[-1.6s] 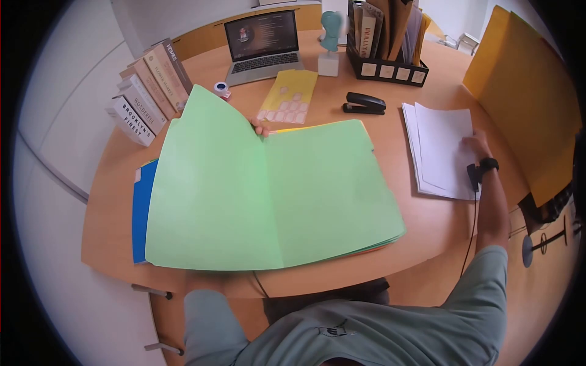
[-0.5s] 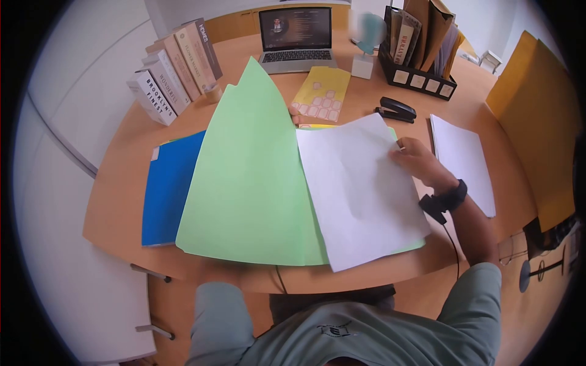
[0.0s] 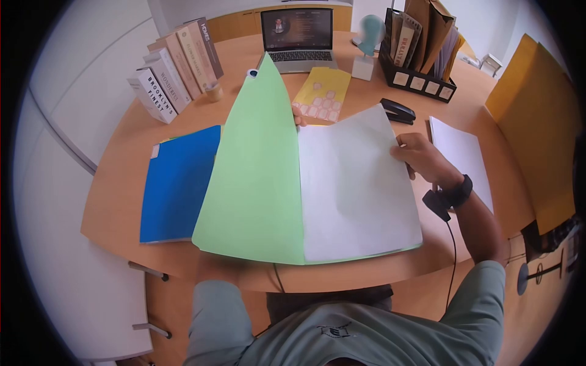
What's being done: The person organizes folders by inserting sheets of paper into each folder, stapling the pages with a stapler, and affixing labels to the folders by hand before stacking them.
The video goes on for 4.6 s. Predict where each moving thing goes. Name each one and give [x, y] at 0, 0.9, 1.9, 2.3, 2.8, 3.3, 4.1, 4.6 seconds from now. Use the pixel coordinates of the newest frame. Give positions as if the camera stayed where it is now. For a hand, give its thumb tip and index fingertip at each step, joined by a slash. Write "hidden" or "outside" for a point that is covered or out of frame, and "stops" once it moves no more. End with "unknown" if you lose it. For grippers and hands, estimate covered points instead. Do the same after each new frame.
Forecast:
green folder: [295, 194] [295, 195] [297, 191] [298, 192] [299, 193] [296, 196] [292, 196] [351, 185]
black stapler: [398, 112] [398, 112] [387, 110] [368, 102] [336, 116] [337, 124] [354, 111] [394, 108]
left hand: [281, 102]/[294, 110] [279, 99]/[292, 108] [288, 99]/[300, 109] [291, 100]/[303, 109] [292, 102]/[303, 111] [294, 100]/[305, 111] [299, 101]/[309, 112] [302, 123]/[295, 120]
right hand: [395, 151]/[396, 159] [396, 156]/[399, 166] [386, 107]/[385, 96] [369, 104]/[367, 96] [340, 123]/[335, 119] [346, 129]/[333, 121] [363, 111]/[353, 106] [398, 105]/[394, 101]

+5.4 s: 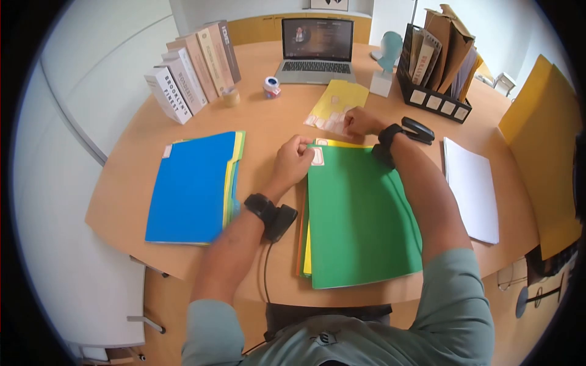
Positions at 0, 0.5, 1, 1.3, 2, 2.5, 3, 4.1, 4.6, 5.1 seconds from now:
green folder: [363, 215] [364, 214] [353, 208] [362, 216] [203, 213] [196, 196] stops
yellow folder: [308, 252] [308, 252] [308, 252] [308, 252] [308, 252] [308, 252] [371, 216] [312, 208] stops
white sheet of paper: [472, 190] [472, 190] [472, 190] [472, 190] [472, 190] [472, 190] [472, 190] [472, 190] [469, 192] [488, 178]
small red-bordered label: hidden hidden [327, 128] [343, 124] [172, 150] stops
left hand: [308, 150]/[309, 143] [304, 144]/[307, 138] [322, 144]/[325, 140] [341, 155]/[346, 157] [144, 177]/[149, 177] [152, 169]/[153, 172] [341, 144]/[344, 145] [310, 133]/[312, 127] [271, 173]/[274, 165] [261, 187]/[264, 179]
right hand: [348, 133]/[348, 130] [348, 129]/[344, 125] [334, 124]/[336, 124] [353, 123]/[353, 121] [425, 128]/[413, 134] [435, 140]/[422, 143] [427, 149]/[416, 151] [470, 125]/[467, 119] [486, 185]/[490, 188] [515, 167]/[513, 171]

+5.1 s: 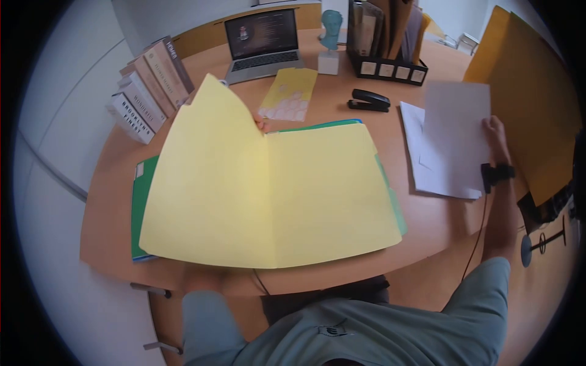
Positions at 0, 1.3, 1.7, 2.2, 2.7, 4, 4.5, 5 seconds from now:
white sheet of paper: [455, 133] [322, 192] [324, 193] [323, 193] [330, 200] stops
black stapler: [369, 101] [369, 101] [369, 101] [369, 101] [360, 99] [309, 124] [308, 130] [324, 104]
left hand: [219, 185]/[222, 178] [242, 153]/[246, 149] [250, 143]/[254, 141] [253, 137]/[257, 135] [257, 117]/[261, 117] [262, 112]/[266, 114] [265, 113]/[270, 116] [266, 115]/[270, 118]
right hand: [483, 118]/[482, 122] [361, 152]/[369, 160] [362, 147]/[369, 154] [360, 150]/[367, 150] [371, 106]/[371, 95] [318, 130]/[305, 122] [322, 134]/[309, 128] [333, 107]/[326, 101]

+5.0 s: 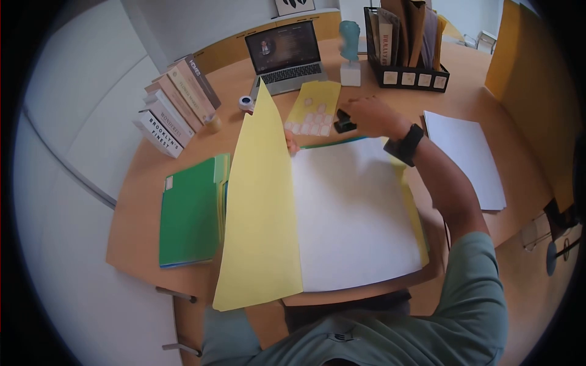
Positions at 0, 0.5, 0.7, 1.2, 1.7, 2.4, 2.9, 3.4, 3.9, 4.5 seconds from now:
yellow folder: [291, 221] [353, 207] [350, 214] [331, 216] [325, 219] [323, 236] [326, 251] [237, 212] [192, 212] [182, 231]
green folder: [398, 180] [398, 180] [398, 180] [398, 180] [398, 180] [398, 180] [398, 180] [398, 180] [398, 180] [355, 208]
black stapler: [346, 121] [381, 112] stops
left hand: [290, 132]/[294, 135] [286, 148]/[282, 140] [289, 160]/[284, 151] [279, 157]/[285, 155] [279, 158]/[286, 155] [276, 150]/[282, 143] [310, 163]/[316, 164] [186, 175]/[194, 179] [152, 207]/[153, 211] [308, 147]/[311, 157]
right hand: [356, 122]/[349, 116] [377, 96]/[375, 94] [349, 102]/[347, 103] [325, 133]/[325, 129] [324, 133]/[326, 130] [284, 154]/[288, 146] [319, 118]/[319, 117] [380, 92]/[368, 99] [403, 131]/[394, 138] [404, 136]/[397, 145]

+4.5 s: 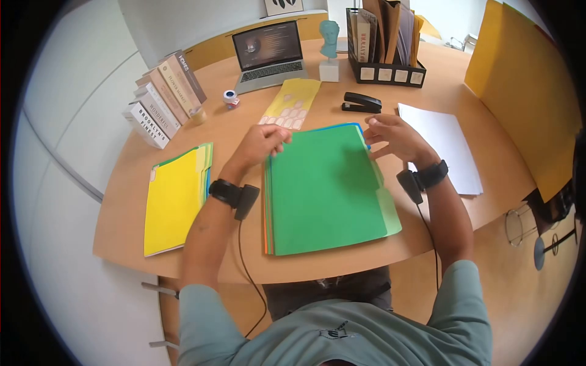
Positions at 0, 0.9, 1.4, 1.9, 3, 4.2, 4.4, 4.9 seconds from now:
green folder: [330, 192] [306, 192] hidden hidden hidden hidden hidden hidden
white sheet of paper: [444, 146] [444, 146] [444, 146] [438, 149] [327, 180] [324, 193] stops
left hand: [283, 132]/[286, 141] [260, 116]/[270, 113] unknown
right hand: [372, 120]/[367, 130] [295, 75]/[284, 94] [440, 123]/[447, 115] [462, 143]/[463, 142] [361, 149]/[363, 152] [360, 154]/[361, 149] [359, 154]/[361, 150] [359, 152]/[361, 154]

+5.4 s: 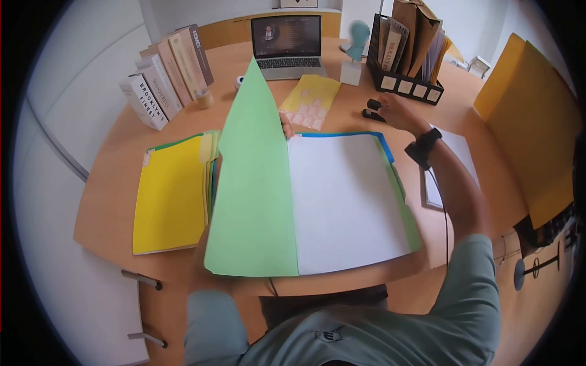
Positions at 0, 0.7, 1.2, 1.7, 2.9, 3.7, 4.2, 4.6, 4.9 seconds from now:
green folder: [287, 206] [291, 206] [287, 205] [288, 209] [323, 190] [351, 212] [350, 212] [350, 212] [356, 213]
black stapler: [375, 110] [334, 118] [334, 129] [330, 136] [381, 113] [390, 115] stops
left hand: [270, 111]/[284, 109] [268, 109]/[282, 106] [267, 111]/[282, 109] [269, 119]/[284, 116] [284, 114]/[290, 118] [290, 150]/[283, 150] [281, 142]/[281, 145] [277, 141]/[282, 142] [280, 139]/[286, 139]
right hand: [382, 110]/[382, 104] [344, 119]/[333, 111] [343, 135]/[331, 126] [340, 140]/[330, 134] [385, 105]/[384, 102] [316, 123]/[316, 122] [321, 123]/[317, 123] [308, 121]/[303, 114] [299, 159]/[297, 146]

